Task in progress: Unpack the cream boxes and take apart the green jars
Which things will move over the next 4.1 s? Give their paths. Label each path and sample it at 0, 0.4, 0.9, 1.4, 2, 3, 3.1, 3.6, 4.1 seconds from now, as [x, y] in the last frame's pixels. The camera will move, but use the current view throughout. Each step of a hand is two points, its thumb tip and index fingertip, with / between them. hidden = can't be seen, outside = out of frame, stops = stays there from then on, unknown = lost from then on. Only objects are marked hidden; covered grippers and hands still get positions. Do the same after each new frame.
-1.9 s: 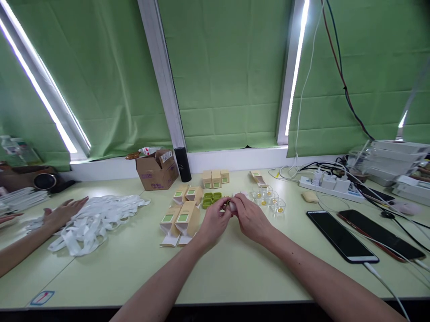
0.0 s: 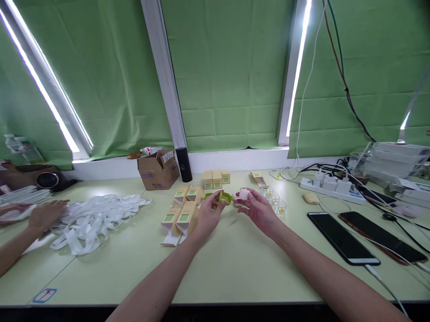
pale pink inner cup: [244, 194] [244, 196] [260, 195] [251, 205] [248, 207] [249, 207] [249, 207] hidden hidden
left hand: [226, 200]/[223, 192] [224, 199]/[221, 191] [224, 201]/[222, 192] [225, 202]/[223, 193] [226, 203]/[224, 192] [228, 204]/[224, 193] [229, 205]/[224, 194] [219, 195]/[223, 199] [228, 199]/[235, 208]
right hand: [248, 194]/[243, 192] [241, 202]/[240, 190] [263, 198]/[257, 192] [258, 207]/[247, 204] [256, 208]/[249, 210] [259, 204]/[251, 198] [256, 203]/[249, 198] [229, 211]/[227, 191] [231, 210]/[232, 197]

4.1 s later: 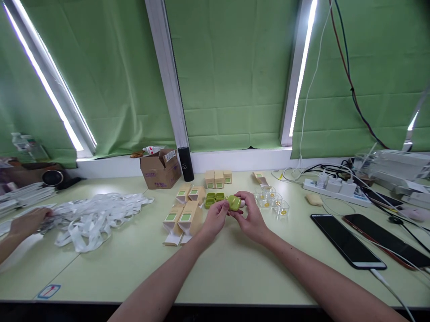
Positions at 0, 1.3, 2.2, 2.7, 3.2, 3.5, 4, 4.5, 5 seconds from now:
left hand: [230, 200]/[238, 209] [229, 206]/[231, 206] [231, 206]/[231, 205] [231, 209]/[231, 197] [232, 210]/[234, 199] stops
right hand: [233, 211]/[235, 198] [236, 212]/[233, 200] [235, 211]/[232, 196] [237, 209]/[238, 191] [240, 210]/[234, 200] [242, 207]/[233, 203] [243, 205]/[237, 209] [243, 205]/[240, 212] [242, 207]/[238, 213]

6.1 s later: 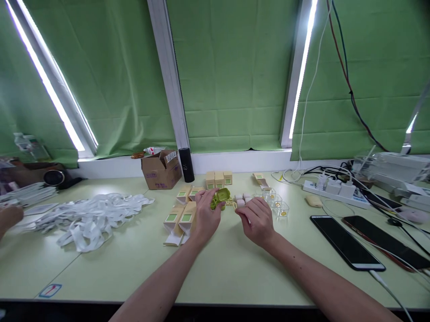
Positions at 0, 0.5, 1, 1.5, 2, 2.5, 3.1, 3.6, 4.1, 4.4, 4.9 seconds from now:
green jar shell: [222, 195] [218, 193] [218, 193] [218, 194] [218, 194] [221, 206] [224, 213] stops
left hand: [221, 201]/[219, 190] [218, 199]/[215, 188] [217, 199]/[213, 188] [215, 191]/[218, 198] [214, 192]/[214, 199] [223, 207]/[222, 214] [221, 218]/[220, 225] [220, 219]/[218, 224] [222, 211]/[220, 216] [215, 196]/[218, 203] [223, 181]/[220, 178]
right hand: [240, 210]/[238, 215] [237, 207]/[235, 211] [239, 204]/[236, 208] [234, 229]/[235, 234] [233, 229]/[232, 229] [232, 228]/[233, 225] [232, 227]/[231, 222] [232, 227]/[233, 223] [233, 227]/[235, 227] [233, 230]/[235, 231] [232, 233]/[234, 234]

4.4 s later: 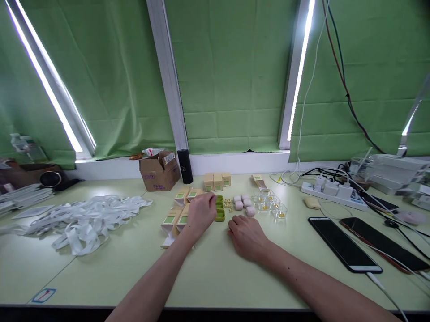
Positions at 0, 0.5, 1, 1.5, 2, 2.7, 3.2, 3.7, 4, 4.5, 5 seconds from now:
cream box with green label: [226, 180] [226, 180] [228, 181] [232, 181] [232, 192] [235, 205] [232, 204] [233, 205] [233, 206] [235, 207] [236, 209]
left hand: [213, 198]/[216, 205] [222, 183]/[218, 179] [227, 185]/[229, 178] [231, 185]/[235, 179] [227, 181]/[224, 181] [229, 201]/[234, 197] [235, 212]/[230, 197] [228, 213]/[233, 206] [225, 212]/[233, 206] [225, 215]/[233, 204] [227, 216]/[234, 202]
right hand: [231, 232]/[233, 233] [230, 235]/[232, 236] [230, 237]/[230, 237] [230, 236]/[231, 237] [244, 210]/[243, 193] [242, 217]/[244, 194] [246, 213]/[246, 193] [242, 213]/[242, 197] [241, 215]/[241, 200] [241, 213]/[242, 198] [240, 211]/[242, 198]

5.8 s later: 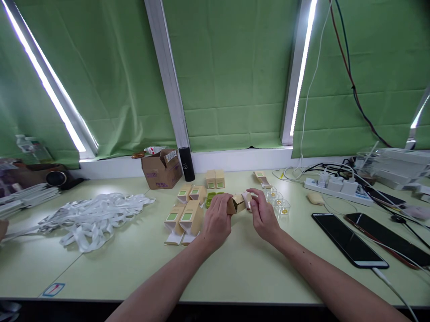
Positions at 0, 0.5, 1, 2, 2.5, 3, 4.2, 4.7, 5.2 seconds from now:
cream box with green label: [236, 204] [238, 204] [239, 204] [234, 202] [234, 204] [226, 202] [221, 190] [232, 197] [240, 192]
green jar with clear casing: hidden hidden hidden [235, 202] [239, 201] [244, 199] [240, 224] stops
left hand: [227, 212]/[233, 197] [230, 214]/[236, 201] [229, 213]/[237, 195] [227, 211]/[230, 190] [230, 213]/[242, 196] [226, 209]/[236, 191] [215, 194]/[220, 191] [221, 199]/[225, 191] [229, 206]/[229, 190]
right hand: [252, 201]/[247, 193] [252, 201]/[248, 191] [261, 197]/[252, 189] [247, 202]/[244, 200] [242, 203]/[243, 208] [251, 193]/[251, 198] [241, 216]/[240, 219] [240, 205]/[235, 202] [245, 198]/[243, 197]

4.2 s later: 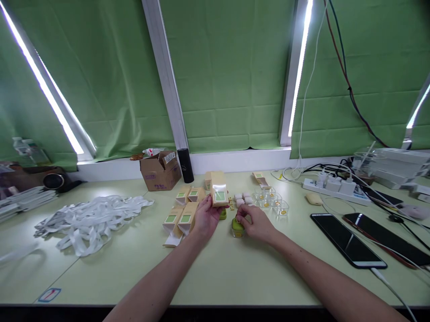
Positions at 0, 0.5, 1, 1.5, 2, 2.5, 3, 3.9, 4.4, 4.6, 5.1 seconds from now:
cream box with green label: [219, 191] [231, 198] [239, 193] [238, 193] [236, 195] [237, 196] [237, 195] [238, 199] [241, 201] [240, 201] [238, 204]
left hand: [213, 195]/[219, 193] [220, 201]/[223, 193] [227, 207]/[227, 191] [232, 210]/[230, 194] [231, 209]/[229, 195] [230, 216]/[229, 195] [234, 209]/[229, 195] [238, 215]/[229, 195] [223, 199]/[226, 198] [227, 202]/[230, 203] [232, 206]/[230, 209]
right hand: [240, 218]/[239, 220] [239, 206]/[233, 204] [243, 199]/[241, 198] [239, 203]/[237, 199] [237, 205]/[236, 201] [240, 202]/[237, 201] [241, 200]/[238, 202] [244, 198]/[237, 206] [246, 197]/[242, 199] [245, 198]/[242, 202] [248, 198]/[243, 206]

